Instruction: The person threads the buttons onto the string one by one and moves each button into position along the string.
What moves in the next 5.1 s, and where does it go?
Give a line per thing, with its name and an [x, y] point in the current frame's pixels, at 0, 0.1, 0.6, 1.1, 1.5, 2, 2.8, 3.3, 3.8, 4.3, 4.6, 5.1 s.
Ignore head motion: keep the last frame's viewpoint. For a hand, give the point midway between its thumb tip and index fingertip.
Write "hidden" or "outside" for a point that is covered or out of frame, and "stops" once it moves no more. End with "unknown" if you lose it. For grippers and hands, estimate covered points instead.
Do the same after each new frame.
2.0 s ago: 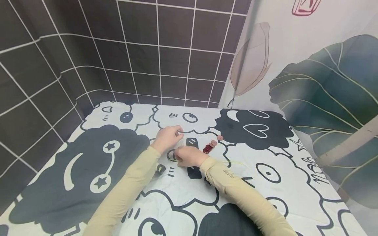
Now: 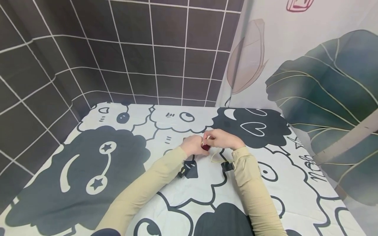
yellow string: [214, 156] [214, 156] [214, 156] [214, 155] [214, 156] [218, 154] stops
dark red button: [205, 147] [205, 147] [203, 149] [201, 150] [199, 150] [199, 144] [195, 130] [194, 130] [195, 128] [197, 128] [197, 128] [199, 131]
left hand: [207, 153] [208, 152] [207, 156] [204, 157] [202, 154] [201, 145] [199, 130] stops
right hand: [207, 144] [207, 144] [208, 146] [209, 145] [210, 145] [209, 141] [205, 132] [203, 134] [201, 131] [201, 130] [202, 130] [204, 129]

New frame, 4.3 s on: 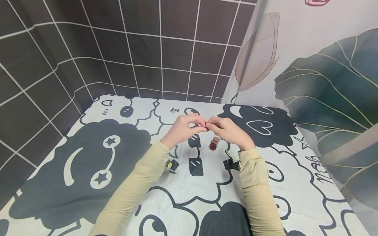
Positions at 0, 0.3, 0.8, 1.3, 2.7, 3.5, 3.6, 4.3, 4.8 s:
yellow string: [227, 151] [228, 151] [228, 151] [226, 150] [209, 143] [208, 147] [208, 147] [214, 147] [224, 140]
dark red button: [207, 127] [206, 126] [208, 129] [208, 131] [224, 147] [230, 154] stops
left hand: [208, 129] [206, 127] [206, 129] [206, 131] [185, 139] [178, 140] [180, 139] [205, 127] [213, 129]
right hand: [209, 128] [210, 128] [212, 128] [210, 130] [230, 147] [240, 153] [240, 150] [206, 129] [215, 130]

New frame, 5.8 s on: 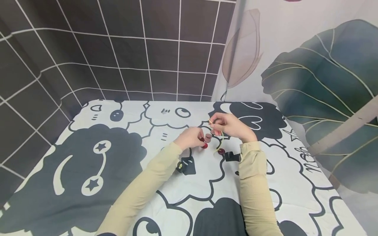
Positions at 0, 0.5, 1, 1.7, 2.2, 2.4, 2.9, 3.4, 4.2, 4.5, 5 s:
yellow string: [222, 139] [219, 141] [219, 141] [218, 141] [213, 141] [211, 141] [206, 143] [204, 136] [198, 137] [198, 137] [203, 142]
dark red button: [202, 140] [196, 127] [197, 127] [198, 127] [200, 129] [199, 130] [203, 132] [213, 141] [221, 149] stops
left hand: [206, 142] [201, 129] [201, 128] [201, 128] [201, 129] [200, 127] [198, 128] [187, 126] [173, 125] [171, 125] [184, 123]
right hand: [213, 126] [209, 132] [206, 131] [205, 132] [203, 130] [203, 130] [209, 132] [218, 140] [226, 147] [228, 146] [203, 128]

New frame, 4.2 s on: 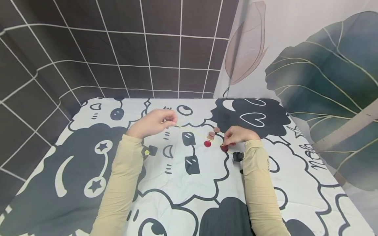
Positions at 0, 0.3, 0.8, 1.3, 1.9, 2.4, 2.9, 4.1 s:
yellow string: [202, 136] [202, 136] [207, 142] [212, 136] [223, 137] [224, 137] stops
bright red button: [207, 144] [207, 144] [207, 144] [207, 144] [208, 143] [207, 141] [206, 138] [205, 124]
left hand: [176, 124] [174, 124] [188, 122] [196, 121] [208, 144] [210, 146] [210, 144] [210, 126]
right hand: [229, 145] [231, 145] [207, 127] [203, 126] [211, 128] [212, 130] [212, 130] [218, 129]

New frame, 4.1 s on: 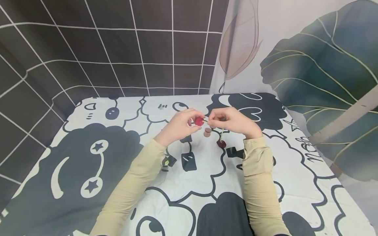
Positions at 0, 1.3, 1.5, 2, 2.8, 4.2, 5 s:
yellow string: [221, 134] [220, 134] [220, 134] [220, 134] [218, 134] [201, 129] [197, 131]
bright red button: [200, 121] [200, 124] [202, 125] [202, 122] [205, 121] [212, 129] [220, 142]
left hand: [205, 123] [207, 125] [208, 125] [209, 124] [207, 123] [181, 124] [175, 123]
right hand: [213, 125] [212, 126] [212, 126] [210, 126] [213, 123] [217, 128] [226, 140]

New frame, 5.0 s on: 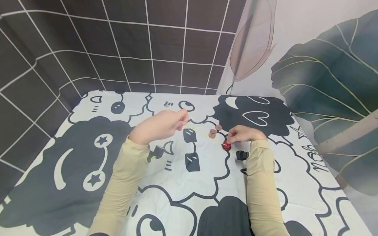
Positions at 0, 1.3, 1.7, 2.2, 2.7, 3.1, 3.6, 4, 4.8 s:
yellow string: [206, 132] [222, 133] [229, 136] [230, 137] [231, 138] [230, 137] [230, 138] [230, 137] [226, 137]
pale pink button: [213, 132] [213, 132] hidden hidden hidden hidden hidden [211, 124] [200, 118]
left hand: [184, 123] [205, 120] [217, 127] [219, 133] [218, 133] [219, 133] [222, 132] [219, 127] [205, 115]
right hand: [232, 143] [216, 126] [222, 128] [223, 130] [223, 130] [223, 131] [223, 131] [224, 129] [214, 123]

